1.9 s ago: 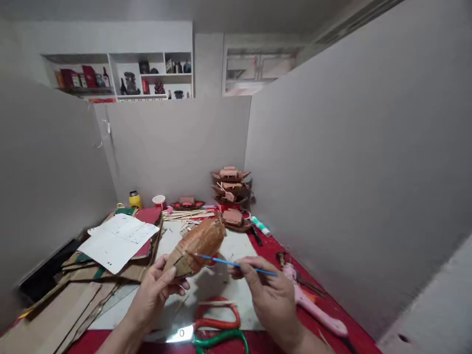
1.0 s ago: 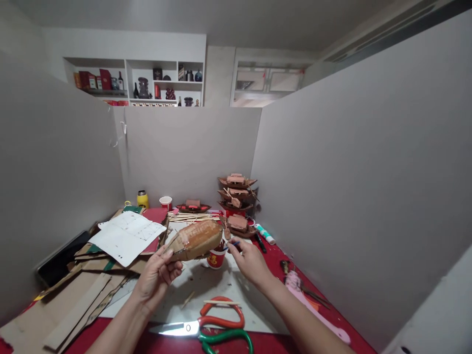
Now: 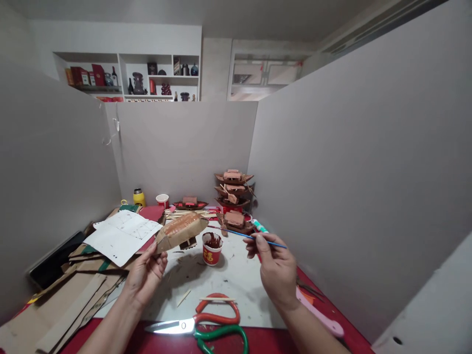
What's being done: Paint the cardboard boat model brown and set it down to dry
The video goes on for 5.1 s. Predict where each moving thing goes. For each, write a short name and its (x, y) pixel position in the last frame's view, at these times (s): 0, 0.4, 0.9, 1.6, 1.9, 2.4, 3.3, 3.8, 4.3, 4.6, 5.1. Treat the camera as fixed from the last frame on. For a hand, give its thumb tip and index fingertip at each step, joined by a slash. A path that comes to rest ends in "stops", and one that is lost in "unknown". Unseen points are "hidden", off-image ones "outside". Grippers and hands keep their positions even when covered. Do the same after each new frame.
thin blue paintbrush: (251, 237) (248, 248) (240, 252) (222, 269) (235, 260) (242, 253) (232, 255) (233, 256) (237, 253) (240, 249) (233, 258)
right hand: (257, 235)/(253, 236) (250, 250)/(245, 246) (243, 257)/(239, 251) (226, 277)/(221, 268) (238, 265)/(232, 258) (244, 258)/(240, 250) (238, 266)/(231, 256) (239, 266)/(232, 257) (241, 263)/(235, 253) (244, 260)/(238, 250) (239, 267)/(234, 257)

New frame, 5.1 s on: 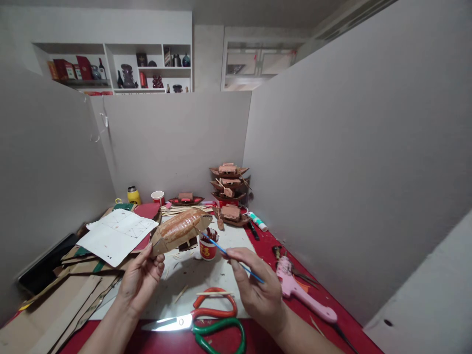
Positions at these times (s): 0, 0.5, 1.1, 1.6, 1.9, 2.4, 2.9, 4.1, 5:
cardboard boat model: (181, 229) (183, 229) (187, 237) (188, 238) (188, 238) (190, 238) (194, 245) (183, 237) (183, 247)
thin blue paintbrush: (228, 254) (241, 246) (229, 254) (228, 254) (231, 249) (232, 248) (226, 246) (236, 234) (251, 233)
left hand: (152, 248)/(151, 242) (155, 249)/(152, 243) (166, 250)/(164, 245) (172, 253)/(168, 249) (173, 254)/(168, 250) (174, 255)/(171, 251) (178, 257)/(176, 254) (156, 246)/(153, 243) (144, 248)/(143, 246)
right hand: (235, 263)/(229, 253) (241, 252)/(237, 243) (233, 266)/(229, 256) (233, 263)/(227, 255) (235, 259)/(229, 252) (239, 248)/(232, 248) (238, 241)/(231, 246) (245, 233)/(238, 237) (237, 274)/(246, 227)

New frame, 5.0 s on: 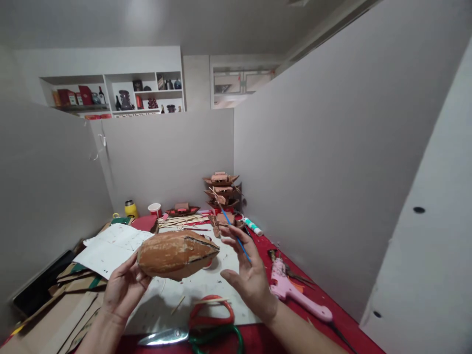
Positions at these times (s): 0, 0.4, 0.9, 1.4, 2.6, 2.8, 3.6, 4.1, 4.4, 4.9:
cardboard boat model: (177, 255) (180, 253) (195, 247) (198, 251) (174, 236) (174, 238) (174, 239) (172, 239) (178, 242) (181, 246)
thin blue paintbrush: (235, 233) (229, 253) (239, 247) (239, 245) (225, 238) (223, 234) (216, 234) (230, 235) (240, 234) (233, 244)
left hand: (140, 257)/(138, 254) (142, 257)/(141, 254) (156, 259)/(160, 253) (184, 279)/(177, 254) (167, 259)/(171, 256) (166, 259)/(173, 259) (164, 259)/(171, 259) (166, 257)/(172, 259) (171, 261)/(171, 261) (177, 266)/(172, 259)
right hand: (223, 271)/(231, 229) (216, 258)/(217, 244) (224, 247)/(223, 238) (221, 247)/(218, 239) (234, 232)/(228, 233) (223, 229)/(216, 232) (212, 231)/(211, 235) (234, 230)/(232, 232) (248, 234)/(244, 233) (238, 244)/(231, 243)

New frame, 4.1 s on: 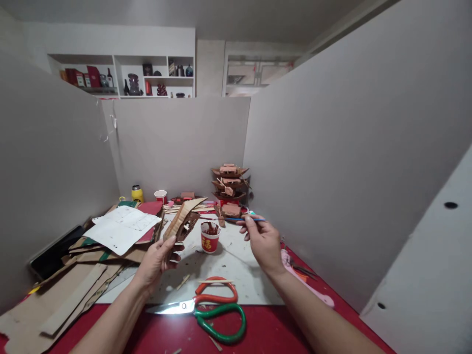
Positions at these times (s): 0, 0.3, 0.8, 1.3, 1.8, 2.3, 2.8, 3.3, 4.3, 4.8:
cardboard boat model: (182, 220) (187, 224) (190, 228) (187, 226) stops
thin blue paintbrush: (240, 220) (253, 218) (247, 226) (251, 222) (250, 225) (237, 233) (245, 224) (237, 230) (238, 239) (238, 237)
left hand: (177, 235)/(180, 239) (181, 240)/(179, 241) (187, 245)/(180, 239) (184, 243)/(180, 239) stops
right hand: (247, 215)/(243, 218) (263, 218)/(257, 218) (253, 227)/(245, 225) (258, 223)/(252, 222) (253, 228)/(248, 223) (239, 241)/(232, 232) (249, 229)/(241, 222) (241, 239)/(234, 231) (242, 248)/(235, 238) (245, 241)/(236, 235)

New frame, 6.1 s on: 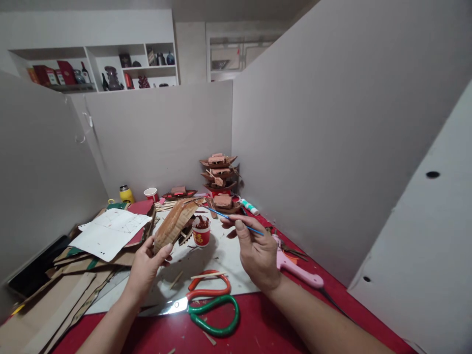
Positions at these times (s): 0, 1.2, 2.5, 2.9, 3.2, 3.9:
thin blue paintbrush: (231, 219) (239, 215) (241, 217) (227, 229) (224, 231) (233, 229)
right hand: (236, 222)/(228, 218) (243, 216)/(235, 212) (247, 214)/(238, 215) (234, 226)/(227, 227) (231, 230)/(223, 230) (234, 231)/(227, 228)

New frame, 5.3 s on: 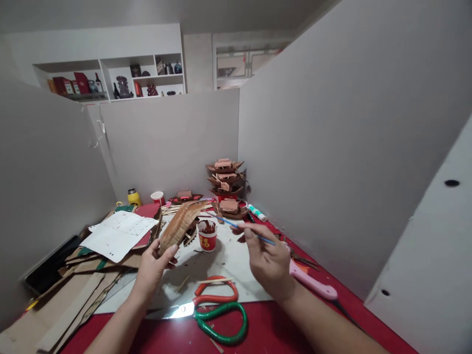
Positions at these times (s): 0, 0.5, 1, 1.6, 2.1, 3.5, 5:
thin blue paintbrush: (243, 229) (221, 225) (232, 216) (217, 222) (227, 222) (242, 215) (232, 238)
right hand: (243, 232)/(237, 227) (217, 224)/(215, 228) (227, 216)/(225, 218) (214, 226)/(212, 231) (227, 219)/(224, 223) (249, 210)/(247, 213) (232, 242)/(228, 236)

